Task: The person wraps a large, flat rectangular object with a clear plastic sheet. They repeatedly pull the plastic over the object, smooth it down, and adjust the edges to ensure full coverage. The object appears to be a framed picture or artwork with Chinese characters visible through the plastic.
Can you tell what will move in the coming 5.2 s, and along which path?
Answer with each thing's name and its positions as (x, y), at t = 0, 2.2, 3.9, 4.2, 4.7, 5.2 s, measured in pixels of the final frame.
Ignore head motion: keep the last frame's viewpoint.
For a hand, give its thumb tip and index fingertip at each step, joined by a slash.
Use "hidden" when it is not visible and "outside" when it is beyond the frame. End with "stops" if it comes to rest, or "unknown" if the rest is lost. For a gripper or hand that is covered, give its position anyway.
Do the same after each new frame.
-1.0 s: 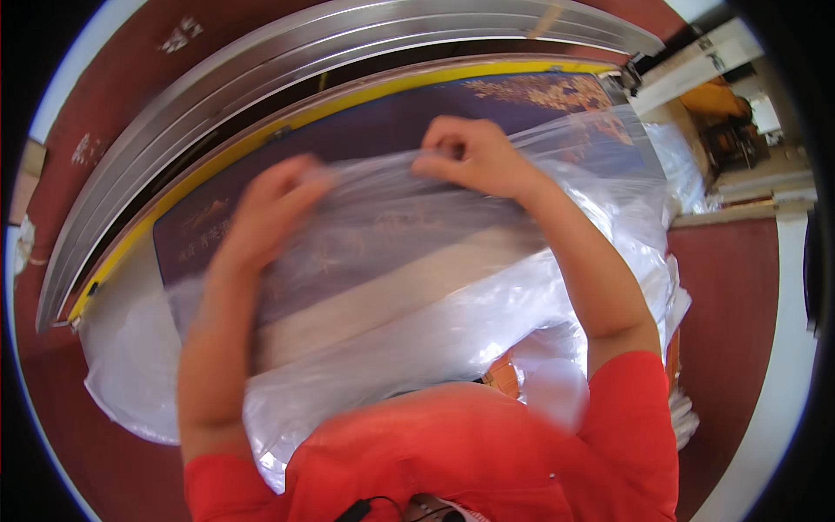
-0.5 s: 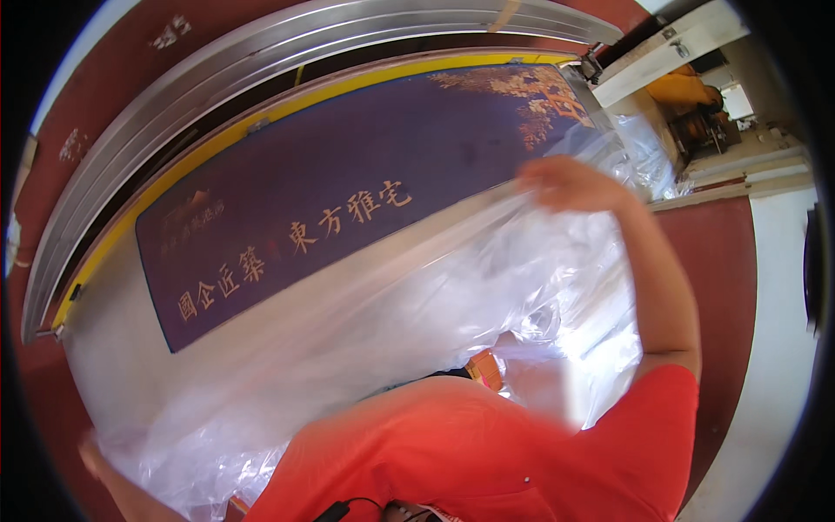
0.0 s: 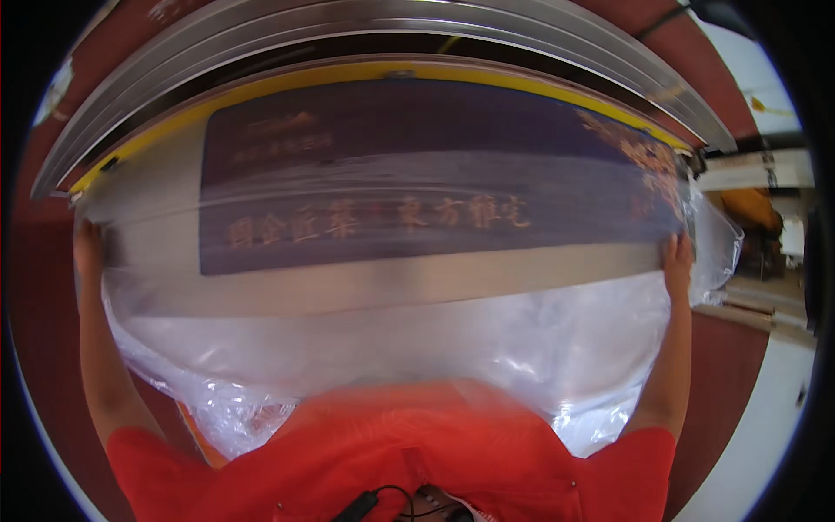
large clear plastic sheet: (385, 274) (454, 320) (398, 220) (382, 216) (382, 233) (385, 270)
left hand: (93, 224)/(89, 225) (100, 214)/(97, 217) (88, 171)/(87, 183) (96, 167)/(100, 179) (80, 174)/(89, 177) (158, 137)/(158, 144)
right hand: (671, 239)/(683, 230) (766, 310)/(772, 304) (635, 114)/(634, 125) (638, 116)/(635, 130) (632, 115)/(626, 121) (550, 129)/(546, 131)

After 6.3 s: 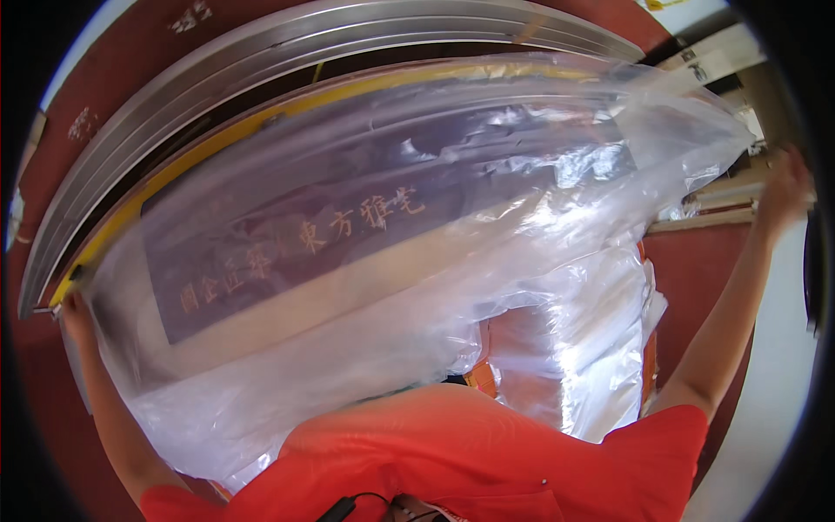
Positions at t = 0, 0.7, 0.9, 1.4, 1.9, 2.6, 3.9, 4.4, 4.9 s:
large clear plastic sheet: (378, 261) (279, 332) (268, 355) (230, 386) (320, 331) (351, 286) (312, 251) (309, 251) (351, 304)
left hand: (75, 293)/(73, 293) (83, 296)/(80, 297) (83, 319)/(80, 321) (82, 300)/(81, 302) (78, 304)/(76, 307) (80, 334)/(81, 339) (59, 286)/(71, 289) (52, 282)/(59, 281) (134, 212)/(134, 211)
right hand: (748, 154)/(750, 146) (567, 104)/(565, 87) (243, 256)/(223, 235) (245, 457)/(240, 459) (671, 242)/(643, 221) (499, 141)/(518, 114) (545, 65)/(545, 73) (541, 43)/(545, 51) (348, 284)/(339, 211)

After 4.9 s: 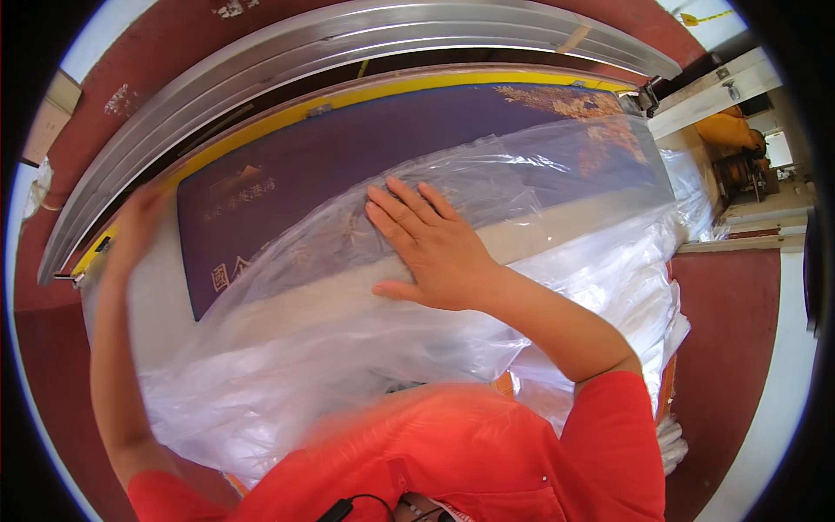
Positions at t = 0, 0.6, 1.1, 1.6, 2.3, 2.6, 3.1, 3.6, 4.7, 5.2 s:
large clear plastic sheet: (385, 300) (440, 291) (385, 273) (445, 225) (345, 301) (295, 317) (263, 331) (319, 371) (364, 295) (350, 293)
left hand: (163, 195)/(162, 194) (506, 150)/(486, 149) (86, 350)/(86, 339) (85, 271)/(80, 269) (91, 298)/(84, 296) (95, 289)/(86, 281) (98, 286)/(100, 285) (94, 283)/(94, 287) (93, 295)/(91, 299) (72, 353)/(77, 338)
right hand: (383, 280)/(378, 206) (443, 308)/(452, 252) (379, 228)/(380, 203) unknown

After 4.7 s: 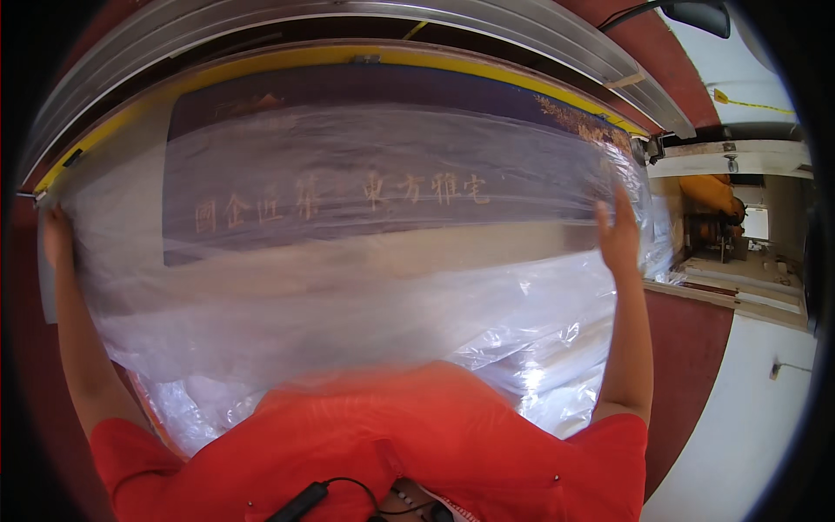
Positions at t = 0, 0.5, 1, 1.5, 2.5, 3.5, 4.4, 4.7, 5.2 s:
large clear plastic sheet: (359, 261) (347, 256) (336, 238) (325, 196) (355, 232) (315, 270) (357, 260) (335, 265) (322, 253)
left hand: (58, 207)/(54, 212) (26, 272)/(33, 255) (43, 202)/(45, 204) (59, 154)/(68, 164) (241, 77)/(240, 72) (84, 168)/(80, 174) (90, 165)/(87, 165) (79, 217)/(76, 223) (75, 233)/(75, 242)
right hand: (595, 204)/(616, 184) (549, 149)/(556, 138) (580, 134)/(577, 143) (583, 93)/(580, 107) (489, 108)/(485, 118) (489, 337)/(483, 323) (596, 171)/(608, 151) (495, 228)/(521, 168) (462, 131)/(477, 97)

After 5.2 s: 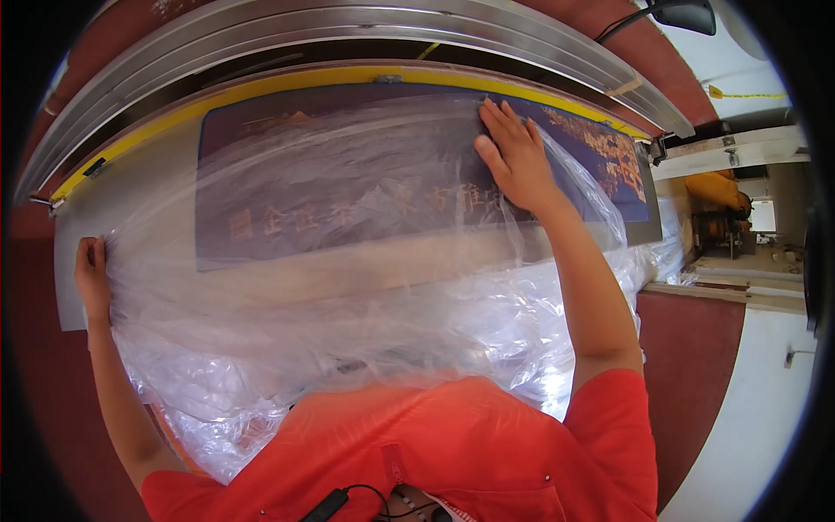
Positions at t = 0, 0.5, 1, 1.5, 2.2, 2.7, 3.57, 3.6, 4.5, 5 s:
large clear plastic sheet: (352, 261) (329, 275) (345, 226) (345, 235) (341, 237) (345, 221) (335, 260) (335, 261) (288, 255) (333, 228)
left hand: (96, 242)/(96, 251) (69, 316)/(74, 318) (109, 131)/(107, 145) (102, 150)/(109, 157) (91, 183)/(98, 191) (112, 148)/(112, 155) (83, 236)/(88, 252) (79, 242)/(85, 257) (63, 245)/(72, 250) (111, 138)/(110, 149)
right hand: (478, 145)/(489, 112) (478, 99)/(487, 96) (542, 82)/(548, 91) (559, 99)/(552, 102) (545, 108)/(535, 124) (527, 87)/(533, 102) (463, 101)/(470, 91) (458, 103)/(464, 92) (494, 88)/(482, 100) (523, 82)/(533, 99)

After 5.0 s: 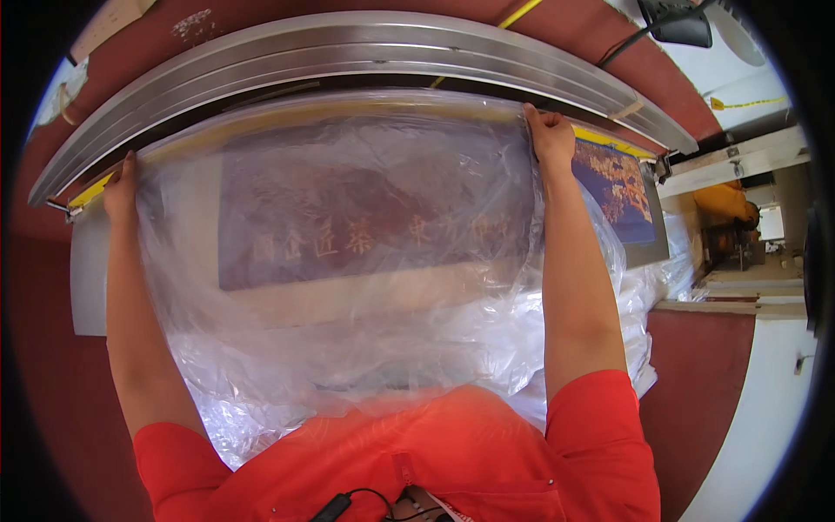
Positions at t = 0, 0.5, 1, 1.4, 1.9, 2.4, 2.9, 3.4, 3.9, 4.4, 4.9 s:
large clear plastic sheet: (346, 254) (342, 256) (332, 263) (357, 368) (388, 444) (316, 401) (523, 346) (418, 302) (314, 311) (271, 346) (322, 355)
left hand: (127, 158)/(126, 168) (116, 167)/(121, 181) (77, 221)/(83, 219) (356, 224)/(346, 198) (312, 369)/(325, 325) unknown
right hand: (526, 107)/(537, 123) (551, 116)/(539, 123) (499, 115)/(501, 129) (412, 239)/(431, 231) (446, 409)/(435, 341) (466, 351)/(471, 335) (742, 349)/(762, 330) (653, 236)/(661, 226) (525, 180)/(517, 139) (226, 442)/(249, 419) (583, 331)/(594, 285)

